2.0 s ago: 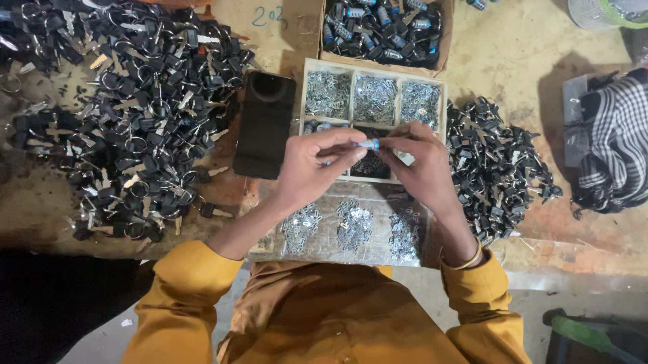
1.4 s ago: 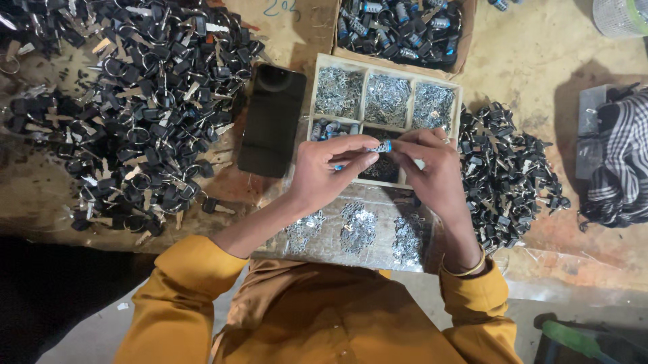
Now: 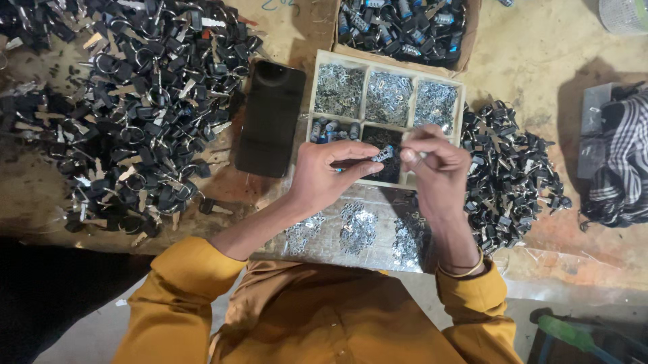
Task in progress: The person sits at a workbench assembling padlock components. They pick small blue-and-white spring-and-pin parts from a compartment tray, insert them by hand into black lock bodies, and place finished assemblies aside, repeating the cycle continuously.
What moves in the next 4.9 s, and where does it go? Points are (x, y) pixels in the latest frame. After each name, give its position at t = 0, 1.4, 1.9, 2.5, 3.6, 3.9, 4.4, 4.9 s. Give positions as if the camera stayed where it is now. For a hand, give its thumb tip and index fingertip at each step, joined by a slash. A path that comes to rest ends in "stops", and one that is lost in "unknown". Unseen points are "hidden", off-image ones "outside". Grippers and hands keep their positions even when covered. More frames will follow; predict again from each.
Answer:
blue-and-silver lock cylinder: (383, 155) (384, 174) (381, 175) (397, 159) (408, 169) stops
left hand: (375, 168)/(374, 151) (383, 182)/(385, 172) (380, 179)/(380, 166) (384, 167)/(388, 152) (396, 176)/(400, 163) (396, 177)/(400, 165) stops
right hand: (403, 152)/(405, 142) (391, 176)/(390, 172) (391, 179)/(388, 167) (410, 163)/(412, 152) (419, 169)/(420, 160) (417, 174)/(415, 165) (415, 177)/(413, 166) (417, 173)/(418, 162)

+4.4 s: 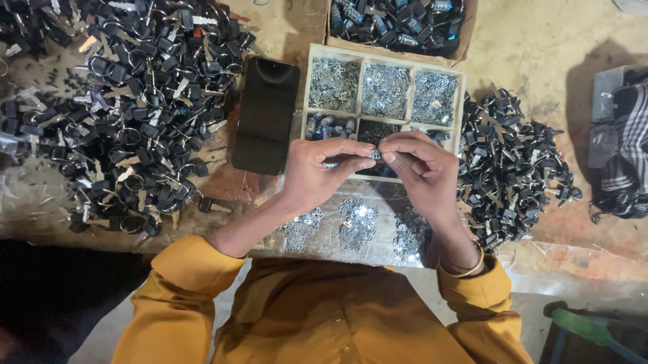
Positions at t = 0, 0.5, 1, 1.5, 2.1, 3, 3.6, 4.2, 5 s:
blue-and-silver lock cylinder: (376, 155) (377, 152) (376, 154) (367, 157) (362, 163) (360, 272) (344, 303) (343, 298) (325, 305)
left hand: (368, 162)/(369, 149) (367, 161)/(370, 148) (367, 163)/(367, 150) (360, 165)/(360, 153) (355, 170)/(355, 158) (354, 277)/(353, 268) (336, 310)/(335, 297) (337, 305)/(336, 294) (321, 313)/(318, 301)
right hand: (387, 158)/(384, 147) (389, 154)/(389, 142) (387, 154)/(387, 145) (377, 158)/(379, 150) (375, 163)/(368, 150) (411, 251)/(418, 236) (382, 301)/(398, 275) (385, 306)/(387, 290) (339, 308)/(350, 297)

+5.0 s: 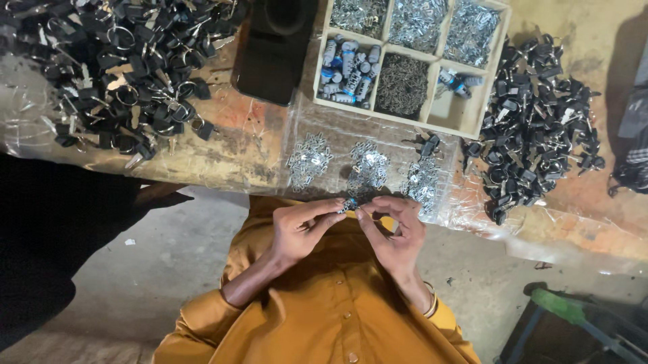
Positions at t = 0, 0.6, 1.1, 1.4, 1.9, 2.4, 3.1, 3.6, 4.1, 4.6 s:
blue-and-silver lock cylinder: (348, 205) (342, 215) (338, 214) (337, 217) (325, 216) (337, 217) (336, 220) (336, 226) (328, 232) (337, 230)
left hand: (342, 214)/(341, 200) (336, 225)/(337, 213) (334, 220)/(332, 208) (334, 225)/(331, 213) (320, 220)/(317, 210) (333, 223)/(330, 210) (332, 225)/(330, 214) (332, 233)/(330, 221) (323, 239)/(322, 230) (333, 237)/(330, 224)
right hand: (361, 213)/(376, 200) (350, 222)/(352, 213) (361, 225)/(363, 222) (350, 224)/(352, 220) (346, 231)/(356, 226) (363, 218)/(363, 216) (365, 233)/(362, 230) (350, 233)/(359, 224) (345, 239)/(349, 232) (354, 237)/(352, 229)

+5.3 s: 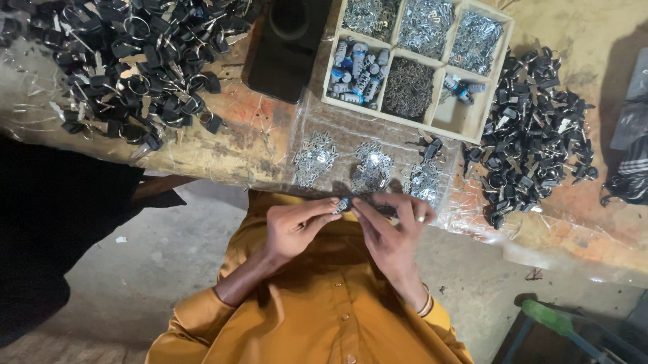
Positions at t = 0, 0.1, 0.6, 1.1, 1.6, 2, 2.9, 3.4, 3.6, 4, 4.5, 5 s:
blue-and-silver lock cylinder: (343, 205) (336, 203) (339, 198) (342, 202) (324, 207) (295, 201) (338, 205) (347, 206) (351, 206) (353, 199) (351, 204) (349, 204)
left hand: (336, 211)/(336, 200) (331, 209)/(331, 197) (335, 203)/(332, 192) (338, 208)/(336, 197) (317, 214)/(317, 202) (289, 211)/(287, 199) (333, 211)/(333, 199) (341, 212)/(343, 200) (344, 212)/(346, 201) (340, 207)/(344, 198) (343, 213)/(344, 201) (339, 214)/(340, 202)
right hand: (353, 214)/(357, 203) (349, 216)/(355, 203) (351, 210)/(359, 190) (358, 213)/(358, 204) (331, 214)/(333, 203) (309, 213)/(318, 187) (359, 209)/(360, 204) (353, 217)/(368, 204) (365, 215)/(365, 200) (385, 221)/(387, 213) (367, 216)/(371, 208) (354, 215)/(368, 208)

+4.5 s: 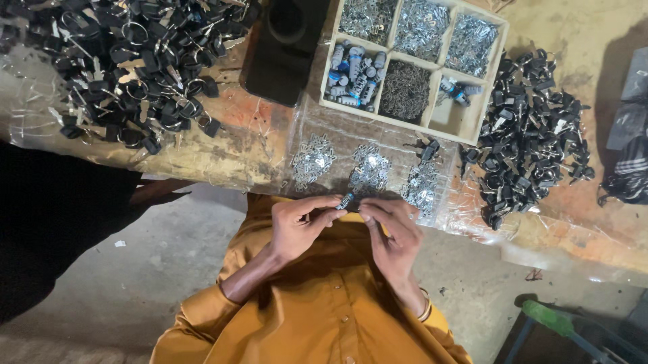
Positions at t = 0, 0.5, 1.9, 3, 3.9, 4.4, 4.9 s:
black-headed keys on a ring: (427, 150) (427, 150) (450, 199) hidden hidden hidden hidden
black-headed keys on a ring: hidden hidden hidden hidden (503, 169) (514, 185) (422, 175)
left hand: (337, 211)/(338, 199) (333, 212)/(334, 199) (349, 205)/(352, 194) (304, 115)/(271, 47) (317, 44)/outside (317, 56)/(270, 5) (257, 100)/outside
right hand: (362, 213)/(365, 205) (348, 213)/(363, 205) (441, 195)/(456, 184) outside (486, 161)/(498, 150) (503, 172)/(509, 173) (413, 182)/(430, 171)

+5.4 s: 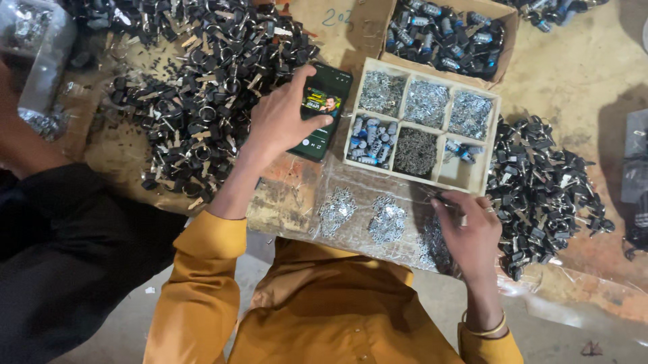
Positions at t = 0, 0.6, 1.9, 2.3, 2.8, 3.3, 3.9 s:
blue-and-silver lock cylinder: hidden hidden (415, 136) (428, 112) (420, 107) (416, 113) (413, 110)
left hand: (328, 122)/(309, 71) (350, 120)/(328, 73) (409, 144)/(413, 128) (417, 121)/(422, 106) (411, 117)/(414, 100) (410, 123)/(411, 105) (406, 120)/(407, 105)
right hand: (436, 204)/(447, 197) (463, 186)/(474, 177) (419, 159)/(425, 151) (434, 126)/(440, 118) (434, 109)/(436, 101) (429, 113)/(428, 105) (419, 129)/(425, 118)

